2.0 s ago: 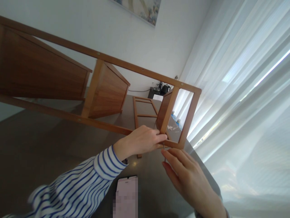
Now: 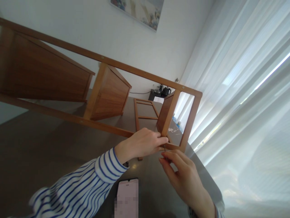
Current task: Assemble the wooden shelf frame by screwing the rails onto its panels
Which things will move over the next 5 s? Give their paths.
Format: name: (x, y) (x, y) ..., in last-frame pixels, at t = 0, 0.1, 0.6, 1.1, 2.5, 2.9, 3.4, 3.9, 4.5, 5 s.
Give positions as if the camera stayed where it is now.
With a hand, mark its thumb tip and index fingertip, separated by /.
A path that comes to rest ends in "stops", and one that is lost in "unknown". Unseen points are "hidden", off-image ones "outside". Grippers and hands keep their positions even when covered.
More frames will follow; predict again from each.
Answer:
right hand: (165, 162)/(161, 157) (167, 165)/(161, 155) (164, 157)/(165, 161) (166, 162)/(160, 151) (167, 160)/(172, 167) (167, 158)/(169, 171) (167, 160)/(175, 172) (167, 158)/(172, 174) (166, 160)/(170, 171) (167, 168)/(164, 159)

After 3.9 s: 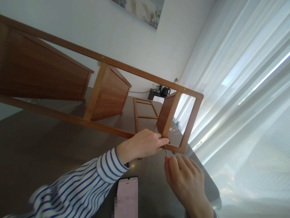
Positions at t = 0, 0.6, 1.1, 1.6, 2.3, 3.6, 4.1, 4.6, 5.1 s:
metal Allen key: (166, 153) (166, 155) (166, 156) (166, 153) (167, 156) (166, 151) (166, 152) (162, 167) (167, 177)
right hand: (167, 158)/(173, 173) (167, 160)/(171, 170) (168, 168)/(165, 159) (170, 169)/(164, 159) (168, 164)/(168, 162) (169, 158)/(168, 172) (168, 159)/(168, 173) (166, 174)/(169, 189) (168, 183)/(169, 188)

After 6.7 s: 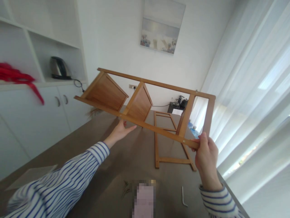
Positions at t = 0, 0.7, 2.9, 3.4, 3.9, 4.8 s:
wooden shelf assembly with three panels: (139, 106) (138, 111) (138, 118) (142, 111) (140, 117) (136, 140)
left hand: (136, 128)/(132, 121) (133, 113)/(131, 118) unknown
right hand: (202, 134)/(198, 139) (214, 109)/(213, 114) (177, 152)/(177, 154) (188, 140)/(188, 141) (195, 128)/(196, 131) unknown

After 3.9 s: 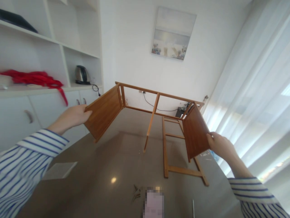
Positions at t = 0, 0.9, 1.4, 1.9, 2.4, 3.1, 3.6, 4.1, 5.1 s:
wooden shelf assembly with three panels: (152, 121) (146, 144) (145, 137) (153, 116) (154, 116) (153, 117) (151, 127) (150, 133) (150, 133)
left hand: (93, 111)/(90, 113) (79, 106)/(76, 104) (91, 100)/(87, 94) (78, 81)/(85, 84) (95, 105)/(92, 99) (89, 110)/(86, 104) (85, 125)/(85, 123) (93, 137)/(92, 137) unknown

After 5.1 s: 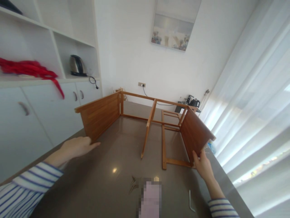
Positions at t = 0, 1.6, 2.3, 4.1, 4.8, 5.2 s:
wooden shelf assembly with three panels: (149, 127) (149, 119) (149, 120) (152, 127) stops
wooden ladder-shaped side frame: (173, 129) hidden (211, 136) (247, 107) (213, 115) (194, 126)

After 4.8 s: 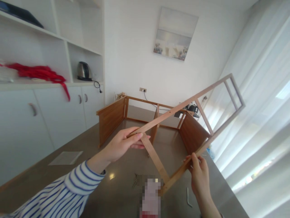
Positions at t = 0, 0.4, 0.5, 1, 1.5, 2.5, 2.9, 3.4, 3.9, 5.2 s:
wooden shelf assembly with three panels: (154, 127) (154, 127) (154, 127) (154, 127) (154, 127) (154, 127) (153, 124) (159, 126) (170, 130) (163, 128)
wooden ladder-shaped side frame: (204, 116) (190, 126) (188, 126) (171, 140) (158, 150) (156, 148) (155, 145) (161, 146) (171, 151) (174, 149)
left hand: (142, 136)/(147, 134) (116, 128)/(121, 124) (113, 123)/(117, 121) (106, 116)/(101, 121) (102, 120)/(94, 129) (101, 129)/(94, 130) (104, 126)/(95, 123) (113, 125)/(109, 126) (122, 128)/(117, 130) (120, 136)/(115, 131)
right hand: (192, 155)/(191, 157) (187, 149)/(188, 150) (182, 150)/(184, 150) (163, 161)/(162, 162) (185, 163)/(182, 164) unknown

